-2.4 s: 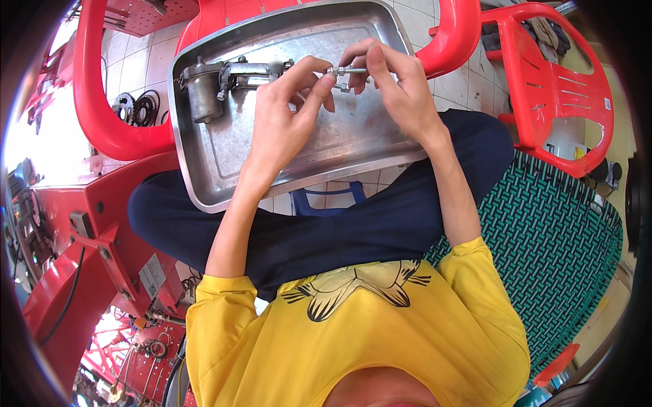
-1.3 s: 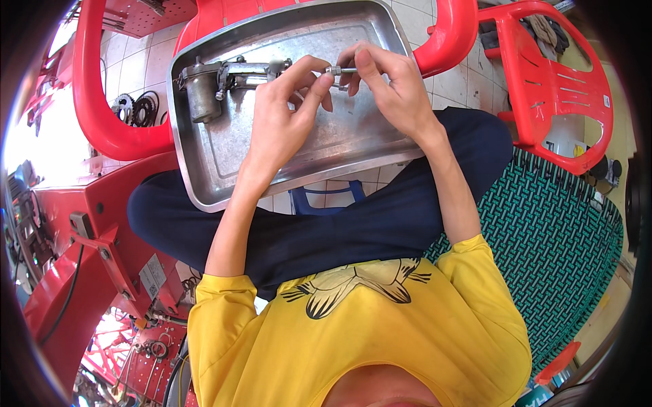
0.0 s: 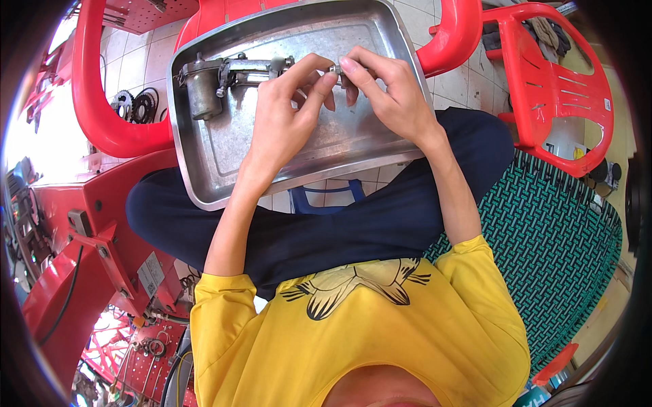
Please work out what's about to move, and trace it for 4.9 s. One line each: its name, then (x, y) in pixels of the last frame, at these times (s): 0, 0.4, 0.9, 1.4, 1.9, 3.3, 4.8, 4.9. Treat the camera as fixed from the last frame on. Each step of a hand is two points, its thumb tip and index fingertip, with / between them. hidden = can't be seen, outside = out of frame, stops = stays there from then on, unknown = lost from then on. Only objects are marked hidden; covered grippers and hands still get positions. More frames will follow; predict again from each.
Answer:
left hand: (333, 76)/(333, 77) (335, 77)/(334, 78) (333, 75)/(333, 74) (331, 78)/(333, 74) (330, 77)/(331, 73) (326, 72)/(324, 63) (113, 87)/(137, 80) (133, 66)/(149, 61)
right hand: (345, 64)/(345, 81) (343, 65)/(342, 83) (343, 63)/(341, 78) (343, 63)/(342, 79) (368, 44)/(345, 66) (346, 61)/(346, 63) (341, 60)/(344, 50) (335, 60)/(338, 48)

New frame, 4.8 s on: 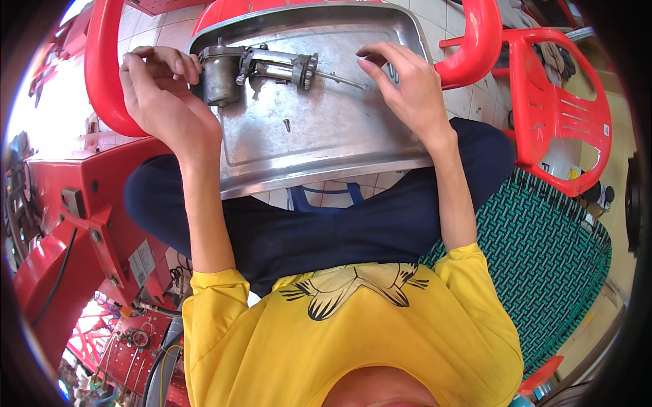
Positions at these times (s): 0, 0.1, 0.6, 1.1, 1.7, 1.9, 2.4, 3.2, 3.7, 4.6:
metal cylindrical housing with flange: (220, 75) (220, 75) (225, 70) (230, 62) (222, 62) (229, 61) (282, 46) (539, 144) (538, 122) (457, 63)
metal puller tool with ring and bolts: (277, 67) (277, 67) (278, 64) (284, 64) (296, 56) (295, 57) (298, 55) stops
left hand: (135, 53)/(162, 50) (160, 35)/(176, 34) (233, 56)/(191, 57) (247, 69)/(198, 59) (237, 63)/(186, 57) (241, 58)/(190, 60) (296, 58)/(238, 46) (260, 36)/(248, 28) (229, 40)/(214, 36) (279, 104)/(270, 97)
right hand: (366, 64)/(369, 55) (361, 63)/(365, 52) (295, 66)/(291, 39) (300, 75)/(306, 49) (312, 56)/(316, 39) (307, 40)/(312, 29) (285, 42)/(287, 34) (531, 143)/(529, 124) (535, 110)/(533, 114) (462, 68)/(436, 39)

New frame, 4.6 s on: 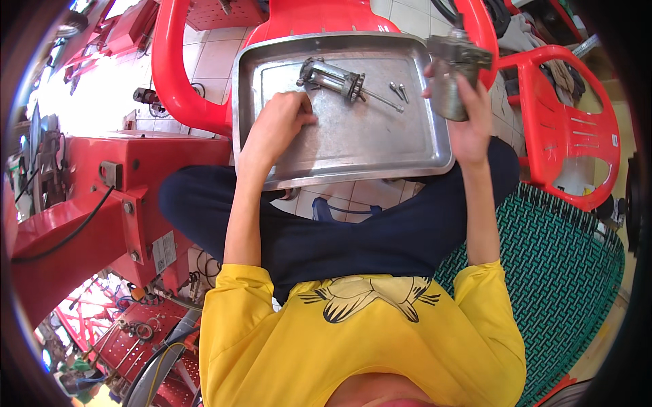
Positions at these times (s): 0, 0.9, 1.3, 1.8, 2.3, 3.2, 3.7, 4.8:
metal cylindrical housing with flange: (454, 76) (427, 84) (440, 79) (423, 75) (426, 82) (409, 81) (193, 305) (113, 288)
left hand: (312, 118)/(305, 112) (280, 87)/(274, 72) (305, 76)/(303, 67) (308, 86)/(293, 82) (303, 87)/(296, 83) (131, 278)/(133, 278) (124, 258)/(125, 261) (131, 270)/(121, 280)
right hand: (459, 80)/(437, 59) (437, 87)/(412, 70) (455, 77)/(433, 61) (431, 76)/(412, 65) (434, 84)/(421, 71) (413, 84)/(396, 69) (209, 289)/(197, 256) (130, 268)/(114, 250)

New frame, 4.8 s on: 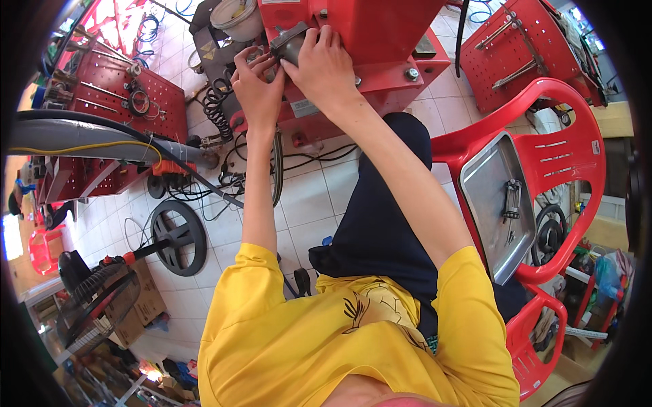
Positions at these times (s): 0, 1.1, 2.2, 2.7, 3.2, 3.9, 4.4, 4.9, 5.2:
metal cylindrical housing with flange: (292, 45) hidden hidden hidden hidden (307, 45) stops
left hand: (283, 64)/(259, 51) (508, 189)/(514, 178) (510, 189)/(515, 176) (509, 186)/(513, 175) (510, 215)/(518, 209) (481, 227)/(488, 225) (280, 69)/(271, 65) (280, 61)/(276, 49) (284, 60)/(273, 49)
right hand: (286, 62)/(312, 38) (532, 219)/(539, 211) (506, 229)/(510, 226) (501, 222)/(504, 222) (521, 215)/(521, 211) (490, 226)/(490, 223) (507, 221)/(517, 208) stops

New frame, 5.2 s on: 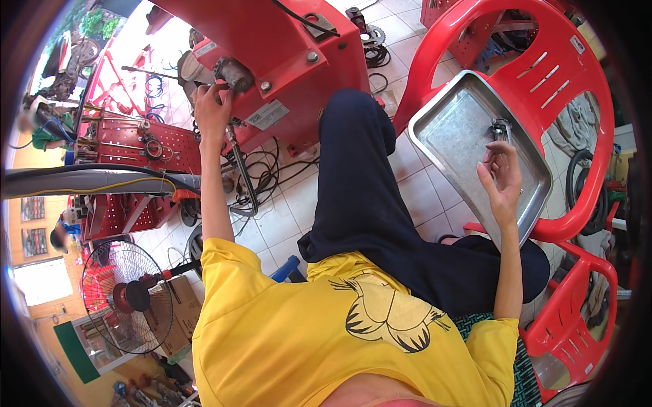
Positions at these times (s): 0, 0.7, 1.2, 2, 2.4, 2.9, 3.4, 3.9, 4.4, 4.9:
metal puller tool with ring and bolts: (500, 132) (500, 132) (500, 132) (500, 132) (500, 132) (500, 132) (500, 142) (502, 143) (519, 138) (528, 159)
short silver bolt with nut: (513, 185) (513, 185) (513, 185) (513, 185) (513, 185) (513, 183) (518, 177) (529, 163) hidden hidden
left hand: (232, 90)/(223, 85) (218, 100)/(211, 95) (540, 316)/(569, 283) outside outside (542, 148)/(543, 141) (506, 162)/(501, 109) (500, 167)/(505, 115) (508, 162)/(522, 114) (512, 169)/(514, 156)
right hand: (477, 167)/(487, 145) (489, 163)/(498, 145) (553, 155)/(561, 152) (528, 175)/(533, 158) (524, 200)/(527, 177) (510, 189)/(518, 179) (517, 181)/(523, 178) (526, 165)/(529, 164) (510, 164)/(513, 163) (546, 167)/(533, 167)

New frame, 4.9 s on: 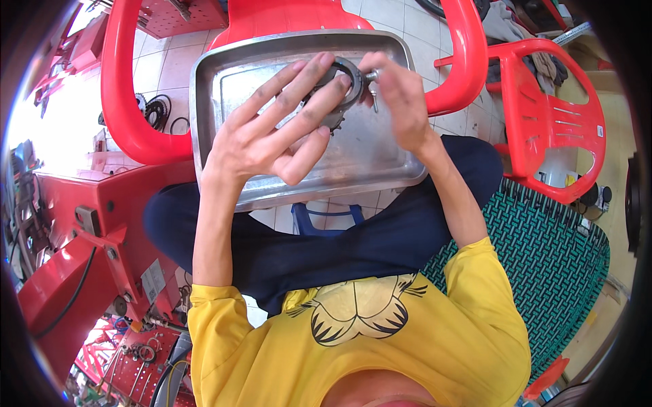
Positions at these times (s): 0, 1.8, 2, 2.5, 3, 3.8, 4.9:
metal puller tool with ring and bolts: (334, 90) (308, 112) (305, 118) (316, 136) (314, 141) (320, 115) (317, 103)
left hand: (328, 124)/(306, 129) (329, 134)/(310, 86) (332, 140)/(313, 95) (345, 149)/(330, 107) (346, 152)/(327, 113) (355, 137)/(332, 90) (361, 140)/(328, 95)
right hand: (370, 70)/(354, 80) (343, 105)/(349, 87) (342, 111)/(350, 94) (343, 128)/(352, 104) (347, 135)/(349, 113) (363, 100)/(368, 90) (363, 91)/(371, 93)

